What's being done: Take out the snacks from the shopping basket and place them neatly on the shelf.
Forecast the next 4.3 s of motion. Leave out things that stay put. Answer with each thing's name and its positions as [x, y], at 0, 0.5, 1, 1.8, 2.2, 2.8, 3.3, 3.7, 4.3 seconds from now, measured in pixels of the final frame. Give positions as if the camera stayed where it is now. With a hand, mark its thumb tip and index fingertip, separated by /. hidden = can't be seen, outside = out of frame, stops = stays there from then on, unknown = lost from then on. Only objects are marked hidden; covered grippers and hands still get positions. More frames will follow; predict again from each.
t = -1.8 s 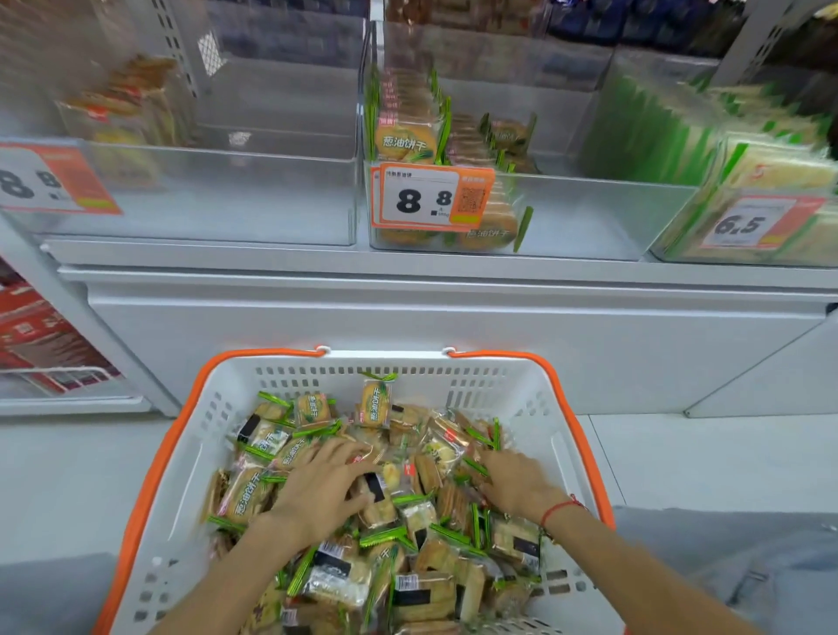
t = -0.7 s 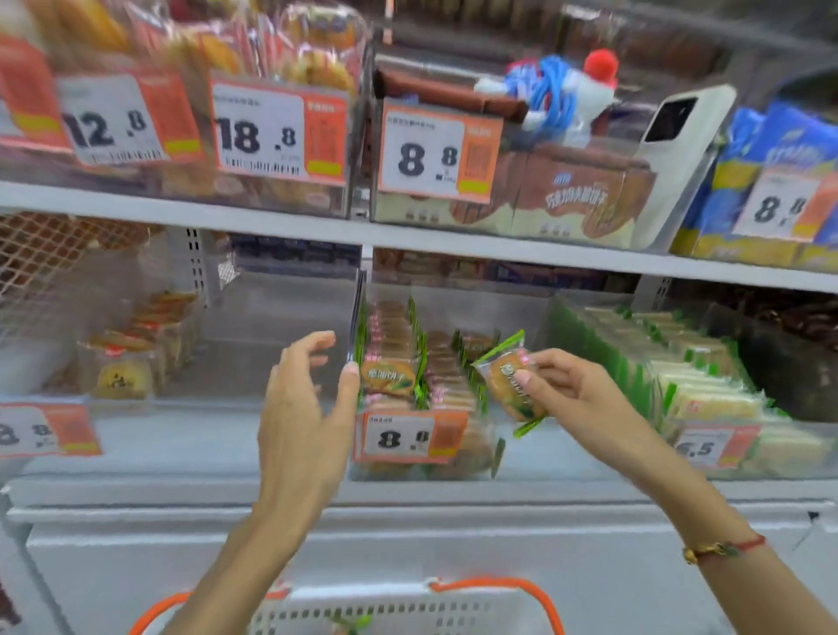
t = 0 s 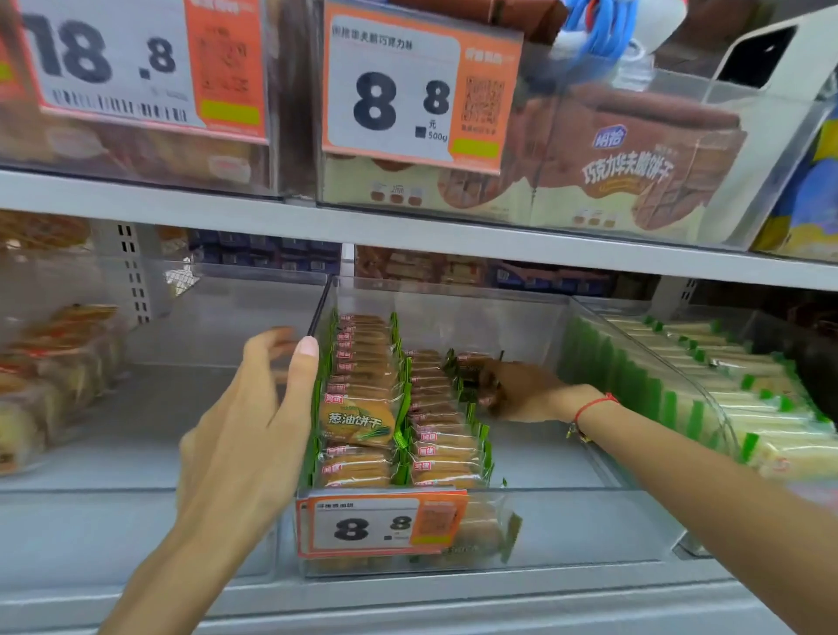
green-edged biscuit packet: [479, 377] [483, 360] [482, 372] [476, 369] [476, 369] hidden hidden hidden hidden
green-edged biscuit packet: hidden [496, 408] [496, 408] [492, 412] [485, 382] [481, 382] [476, 385] [479, 384] hidden
left hand: [306, 342]/[304, 326] [319, 346]/[308, 324] [331, 344]/[306, 326] [322, 352]/[303, 325] [324, 349]/[306, 324] [327, 349]/[304, 323] [325, 370]/[311, 332] [325, 361]/[304, 331] [321, 421]/[313, 376]
right hand: [484, 414]/[475, 385] [492, 369]/[488, 356] [486, 380]/[473, 365] [493, 427]/[484, 396] [491, 371]/[499, 362] [481, 374]/[471, 359] [477, 371]/[473, 366] [484, 387]/[473, 370] [492, 471]/[479, 452]

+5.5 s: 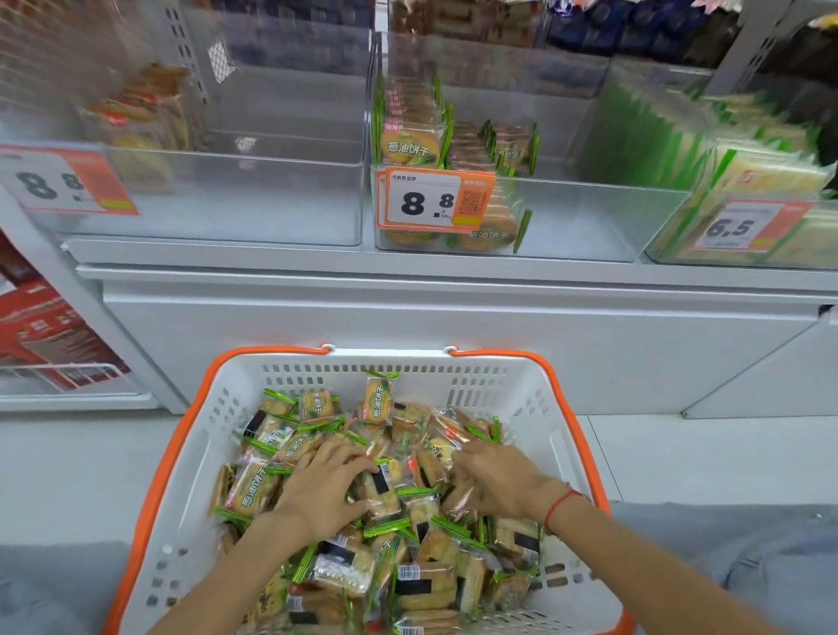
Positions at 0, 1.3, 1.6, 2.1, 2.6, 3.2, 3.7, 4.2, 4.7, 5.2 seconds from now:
green-edged biscuit packet: hidden [557, 119] [543, 139] [521, 156] stops
green-edged biscuit packet: hidden hidden hidden hidden hidden hidden hidden hidden [440, 398] [458, 296]
left hand: [377, 494]/[383, 456] [359, 94]/[351, 68] [380, 73]/[374, 54] [381, 69]/[379, 48] [379, 81]/[375, 57] [378, 103]/[353, 68] [381, 465]/[384, 422] [380, 488]/[383, 433] [436, 412]/[433, 392] [410, 245]/[403, 237]
right hand: [473, 498]/[464, 475] [558, 128]/[564, 105] [539, 136]/[537, 128] [519, 149]/[516, 144] [506, 170]/[509, 145] [522, 193]/[515, 172] [461, 458]/[454, 445] [476, 502]/[462, 484] [452, 376]/[443, 408] [455, 298]/[455, 270]

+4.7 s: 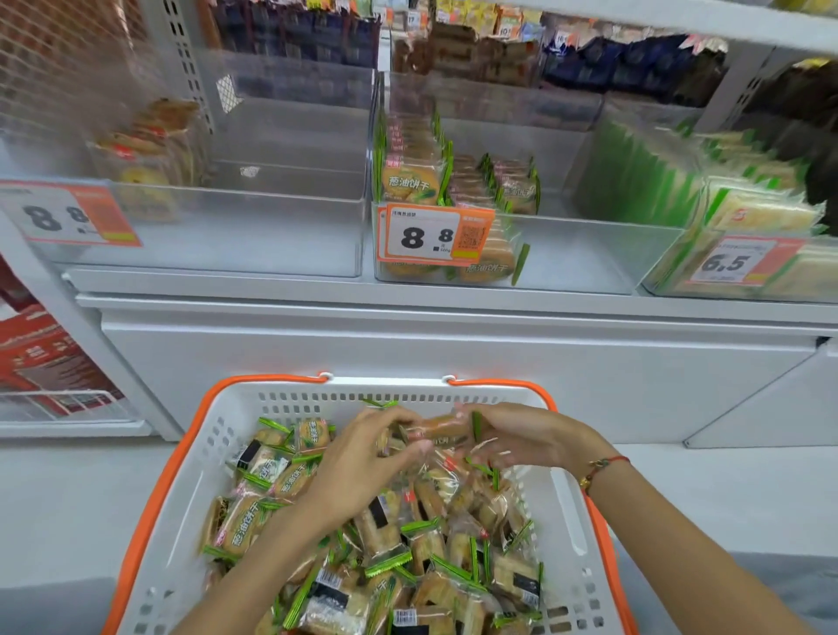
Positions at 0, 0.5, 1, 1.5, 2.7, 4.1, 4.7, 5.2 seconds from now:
green-edged biscuit packet: [439, 429] [457, 327] [568, 170] [521, 196] stops
green-edged biscuit packet: hidden hidden hidden hidden hidden hidden [409, 439] [408, 382]
left hand: [434, 447]/[431, 425] [409, 282]/[402, 272] [377, 98]/[363, 93] [373, 106]/[373, 95] [373, 106]/[375, 100] [377, 535]/[393, 495] [424, 467]/[406, 412] [402, 391]/[408, 375]
right hand: [450, 408]/[441, 440] [454, 333]/[454, 305] [557, 170]/[567, 152] [516, 203]/[522, 187] [507, 199]/[505, 172] [424, 538]/[411, 512] [410, 425]/[420, 421] [408, 375]/[403, 374]

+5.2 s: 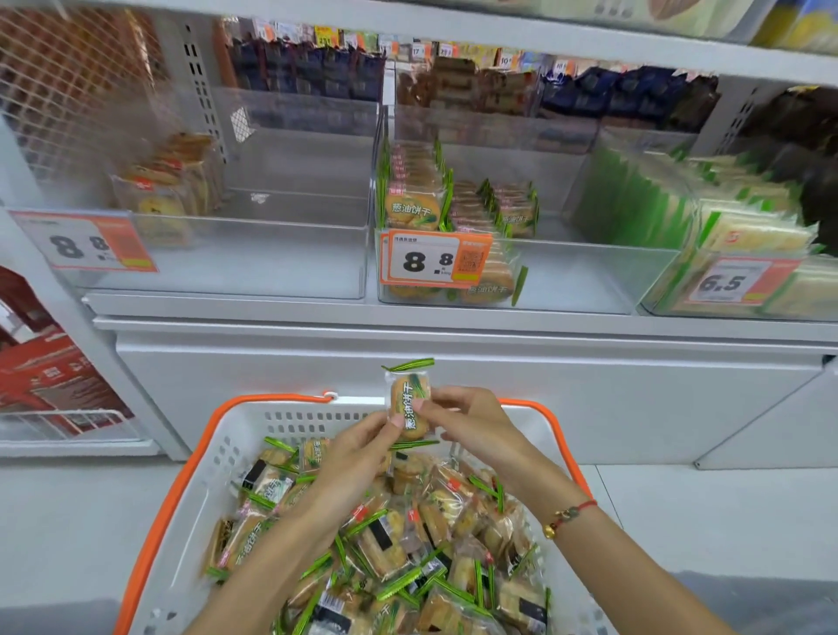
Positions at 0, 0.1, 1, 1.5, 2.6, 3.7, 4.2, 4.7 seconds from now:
green-edged biscuit packet: [410, 402] [423, 369] [558, 191] [532, 222] [520, 216] stops
left hand: [404, 411]/[410, 395] [402, 391]/[405, 372] [370, 160]/[373, 149] [371, 157]/[378, 150] [370, 161]/[378, 152] [392, 429]/[396, 398] [369, 546]/[377, 504] [389, 478]/[390, 440]
right hand: [410, 395]/[405, 393] [424, 366]/[425, 358] [551, 206]/[556, 180] [535, 234]/[526, 204] [514, 226]/[513, 211] [454, 443]/[448, 424] [407, 580]/[377, 518] [398, 467]/[394, 458]

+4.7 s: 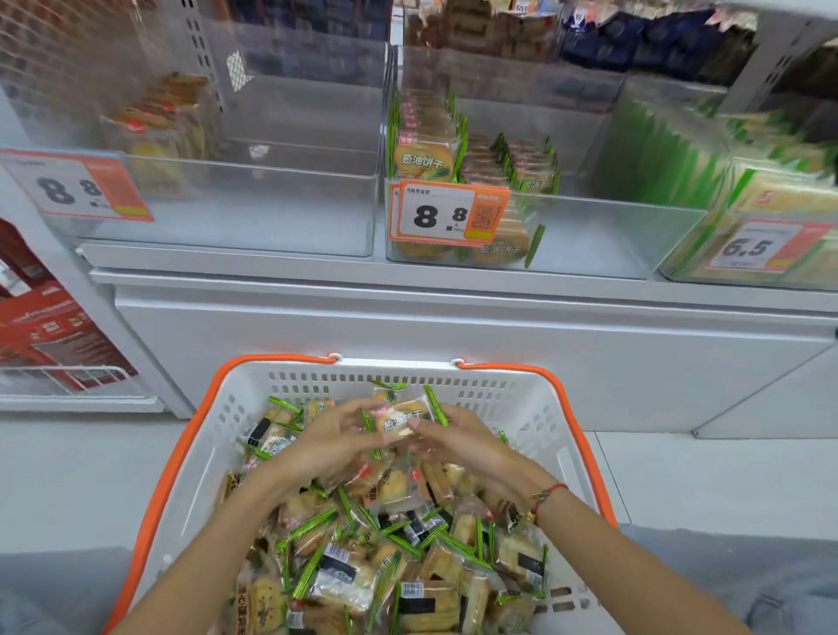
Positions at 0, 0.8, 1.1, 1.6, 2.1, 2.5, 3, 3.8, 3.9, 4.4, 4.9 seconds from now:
green-edged biscuit packet: [403, 416] [556, 150] [594, 157] [544, 188] stops
green-edged biscuit packet: hidden hidden hidden hidden hidden hidden hidden [437, 468] [433, 445] [393, 385] [424, 341]
left hand: [395, 438]/[395, 401] [374, 124]/[359, 85] [383, 95]/[377, 86] [381, 98]/[386, 90] [381, 97]/[383, 89] [387, 119]/[375, 88] [391, 407]/[399, 371] [361, 456]/[367, 431] [375, 428]/[378, 415] [383, 378]/[390, 380] [409, 333]/[417, 308]
right hand: [404, 428]/[399, 420] [544, 160]/[544, 133] [585, 162]/[594, 140] [530, 188]/[542, 171] [532, 186]/[535, 167] [541, 176]/[550, 164] [473, 418]/[466, 399] [438, 461]/[438, 445] [451, 445]/[448, 417] [403, 419]/[385, 364] [422, 337]/[425, 318]

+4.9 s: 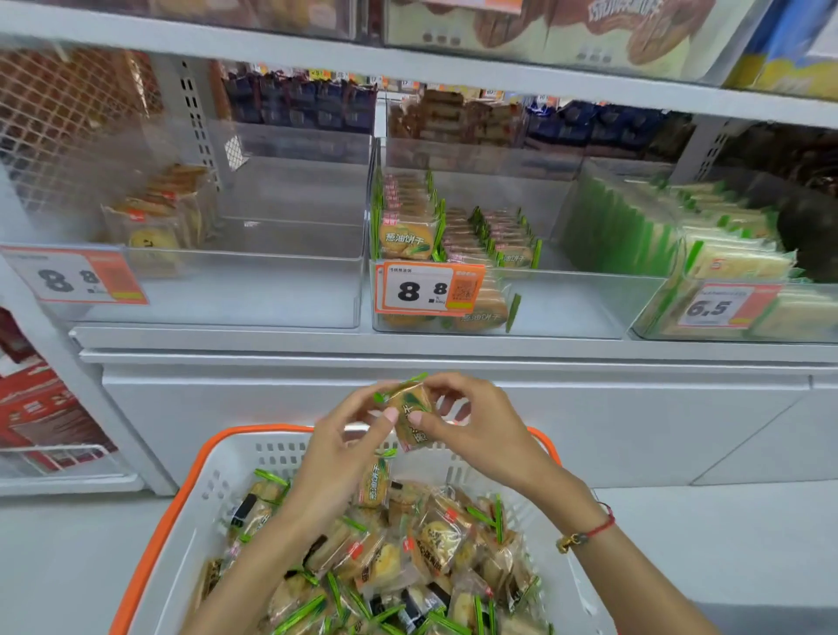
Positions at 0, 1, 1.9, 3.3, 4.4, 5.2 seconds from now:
green-edged biscuit packet: [411, 412] [521, 250] [517, 259] stops
green-edged biscuit packet: hidden hidden hidden hidden [437, 438] [545, 242]
left hand: [396, 406]/[403, 379] [360, 194]/[367, 190] [361, 195]/[363, 182] [350, 557]/[347, 503] [432, 450]/[423, 427] [368, 208]/[372, 181]
right hand: [409, 408]/[411, 388] [523, 258]/[524, 241] [522, 235]/[517, 222] [462, 542]/[467, 515] [446, 432]/[438, 410] [540, 240]/[537, 222]

